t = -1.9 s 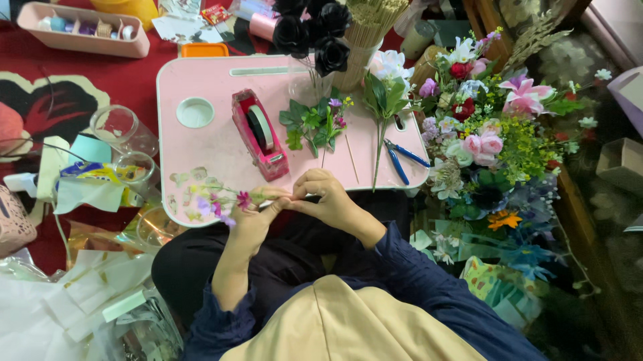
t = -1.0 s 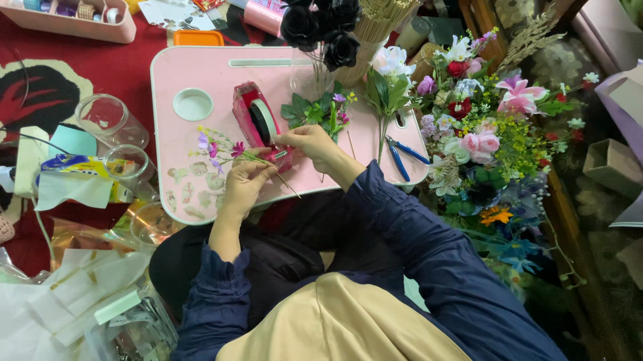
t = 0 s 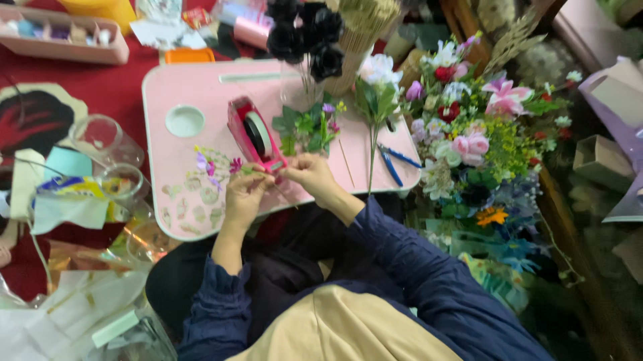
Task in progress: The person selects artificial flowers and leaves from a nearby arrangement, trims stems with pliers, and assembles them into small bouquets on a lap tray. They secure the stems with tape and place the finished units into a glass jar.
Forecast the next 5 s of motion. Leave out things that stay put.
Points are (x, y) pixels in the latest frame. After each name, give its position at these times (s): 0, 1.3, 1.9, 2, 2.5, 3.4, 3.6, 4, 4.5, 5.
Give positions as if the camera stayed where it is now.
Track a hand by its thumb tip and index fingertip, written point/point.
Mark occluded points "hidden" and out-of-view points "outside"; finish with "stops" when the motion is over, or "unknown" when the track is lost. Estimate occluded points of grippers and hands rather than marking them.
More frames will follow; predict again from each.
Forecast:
purple and magenta flower sprig on a stick: (239, 169) (232, 172) (258, 172) (258, 172) (262, 179) (273, 175) (282, 172) (289, 157) (280, 163) (302, 165)
left hand: (275, 180)/(272, 179) (269, 185)/(267, 190) (290, 190)/(288, 195) (290, 191)/(288, 196) (293, 191)/(288, 198) (305, 197)/(302, 203) (309, 200)/(306, 203) (297, 199)/(292, 193) (308, 209)/(307, 207) (314, 223)/(316, 223)
right hand: (278, 174)/(286, 176) (313, 193)/(313, 190) (301, 215)/(305, 209) (300, 214)/(306, 208) (299, 209)/(303, 186) (303, 204)/(299, 187) (301, 206)/(295, 197) (296, 186)/(299, 188) (293, 193)/(296, 187) (305, 213)/(307, 211)

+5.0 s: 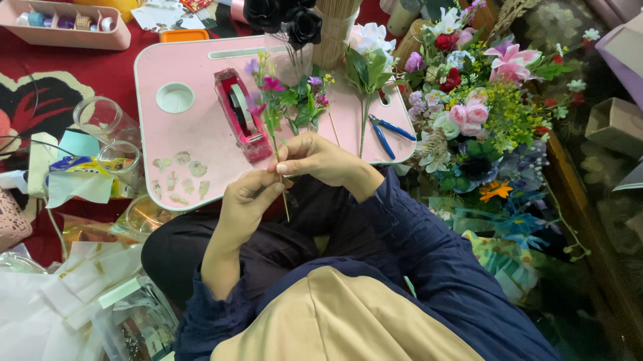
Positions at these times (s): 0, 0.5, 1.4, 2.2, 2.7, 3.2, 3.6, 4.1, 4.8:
purple and magenta flower sprig on a stick: (271, 125) (266, 133) (258, 144) (264, 136) (297, 149) (281, 144) (281, 60) (296, 103) (309, 105)
left hand: (287, 185)/(290, 185) (284, 178)/(281, 182) (288, 184)/(292, 187) (290, 200)/(290, 192) (291, 206)/(290, 206) (299, 195)/(300, 193) (277, 129)/(276, 128) (271, 145)/(272, 141) (308, 167)/(307, 163)
right hand: (276, 173)/(278, 171) (262, 167)/(265, 162) (272, 174)/(273, 165) (284, 176)/(280, 163) (283, 186)/(289, 174) (288, 181)/(286, 168) (263, 108)/(272, 97) (258, 129)/(265, 128) (298, 149)/(302, 148)

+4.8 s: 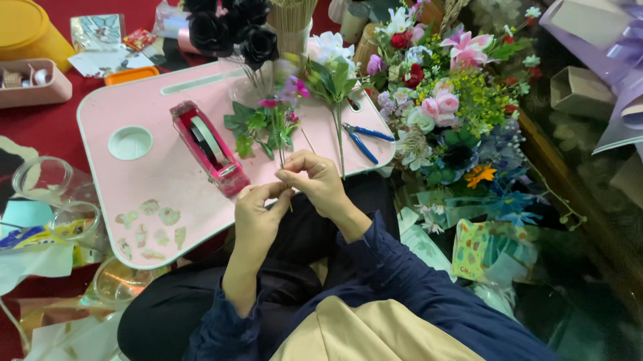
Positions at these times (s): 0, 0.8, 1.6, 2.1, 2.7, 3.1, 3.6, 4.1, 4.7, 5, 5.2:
purple and magenta flower sprig on a stick: (281, 125) (306, 142) (217, 182) (220, 169) (227, 172) (243, 167) (275, 162) (337, 134) (328, 137) stops
left hand: (292, 191)/(291, 187) (298, 192)/(297, 191) (267, 184)/(265, 177) (267, 186)/(264, 179) (263, 182)/(269, 184) (282, 189)/(277, 177) (287, 189)/(283, 191) (280, 187)/(276, 177) (84, 212)/(47, 198) (73, 211)/(32, 198) (70, 186)/(56, 181)
right hand: (279, 174)/(283, 172) (287, 172)/(293, 174) (268, 200)/(267, 188) (277, 201)/(271, 197) (277, 204)/(273, 205) (280, 200)/(278, 193) (280, 188)/(277, 174) (318, 156)/(318, 151) (312, 152)/(317, 144) (318, 153)/(323, 146) (324, 153)/(328, 145)

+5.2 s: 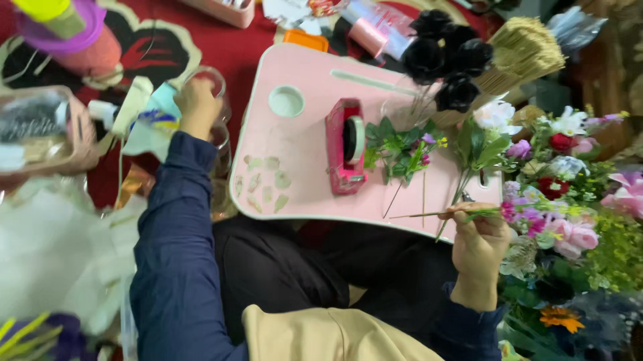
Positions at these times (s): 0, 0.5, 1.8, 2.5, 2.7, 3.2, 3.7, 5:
purple and magenta flower sprig on a stick: (482, 213) (557, 165) (354, 21) (351, 35) (348, 43) stops
purple and magenta flower sprig: (414, 162) (414, 162) hidden hidden hidden (421, 159) (459, 189) (402, 215)
large clear jar: (209, 98) (189, 13) (335, 48) (336, 46) (359, 53) stops
small light green leaf sprig: (401, 170) (401, 170) hidden hidden hidden (407, 168) (444, 196) (410, 226)
left hand: (218, 99)/(211, 89) (190, 42)/(191, 36) (335, 51)/(332, 32) (337, 65)/(326, 32) (317, 81)/(309, 53) (362, 180)/(363, 175) (442, 199)/(446, 202) (428, 235)/(426, 221)
right hand: (457, 215)/(465, 210) (505, 165)/(509, 162) (341, 36)/(348, 34) (343, 67)/(352, 50) (372, 96)/(373, 73) (395, 188)/(400, 193) (442, 215)/(436, 221) (412, 232)/(411, 230)

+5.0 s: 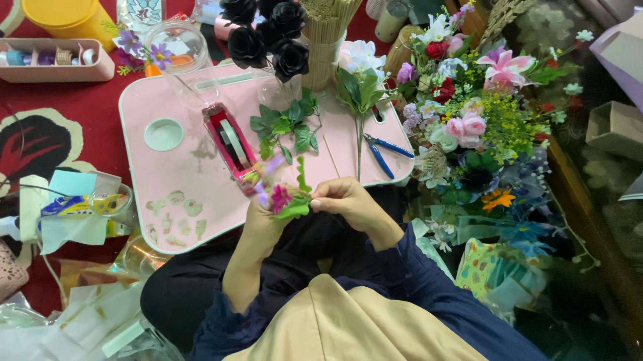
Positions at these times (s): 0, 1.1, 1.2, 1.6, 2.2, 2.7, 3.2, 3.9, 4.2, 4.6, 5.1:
purple and magenta flower sprig: (279, 197) (268, 196) (261, 192) (196, 148) (235, 157) (248, 154) (272, 154) (261, 174) (260, 170) (259, 162) (216, 183)
small light green leaf sprig: (297, 201) (290, 208) (289, 205) (319, 159) (268, 142) stops
thin wooden skewer: (332, 157) (332, 157) (332, 157) (332, 157) (328, 145) (327, 164) (309, 191) (315, 195) (313, 196) (295, 208) (247, 217)
left hand: (308, 203)/(301, 191) (294, 202)/(292, 195) (287, 197)/(285, 193) (226, 159)/(226, 158) (257, 168)/(253, 166) (271, 167)/(268, 167) (292, 165)/(287, 165) (303, 178)/(297, 171) (301, 178)/(296, 170) (288, 190)/(284, 183) (247, 194)/(243, 189)
right hand: (310, 203)/(309, 201) (304, 210)/(303, 209) (304, 211)/(304, 210) (327, 174)/(329, 170) (332, 158)/(341, 154) (335, 166)/(333, 165) (316, 197)/(312, 191) (315, 194)/(312, 188) (314, 195)/(311, 188) (301, 210)/(295, 206) (257, 168)/(259, 162)

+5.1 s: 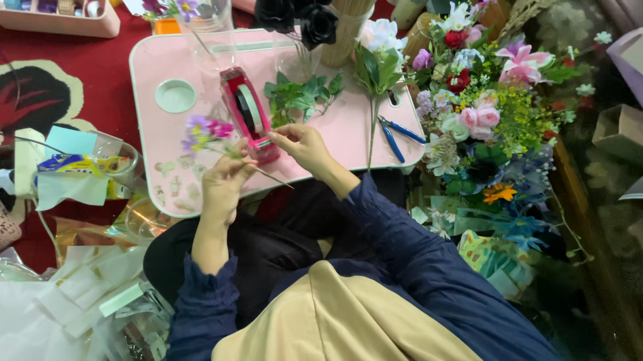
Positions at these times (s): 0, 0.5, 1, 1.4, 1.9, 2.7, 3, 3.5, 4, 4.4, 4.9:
purple and magenta flower sprig: (229, 148) (254, 141) (254, 139) (253, 140) (233, 132) (239, 117) (258, 111) (282, 108) (296, 109) (303, 114) (317, 120)
thin wooden skewer: (271, 176) (276, 173) (280, 168) (277, 171) (269, 180) (294, 174) (301, 175) (307, 184) (312, 189) (304, 183) (306, 186)
left hand: (260, 162)/(256, 157) (276, 161)/(273, 158) (275, 159)/(272, 156) (273, 159)/(272, 157) (261, 156)/(261, 154) (268, 145)/(267, 140) (280, 143)/(277, 136) (293, 153)/(289, 143) (301, 159)/(295, 149) (301, 161)/(296, 154) (303, 166)/(301, 161)
right hand: (270, 138)/(272, 133) (265, 123)/(268, 127) (271, 142)/(280, 149) (273, 149)/(278, 151) (292, 155)/(294, 152) (294, 185)/(296, 147) (299, 179)/(304, 145) (315, 157)/(318, 144) (300, 150)/(301, 146) (298, 151)/(302, 146) (300, 158)/(305, 137)

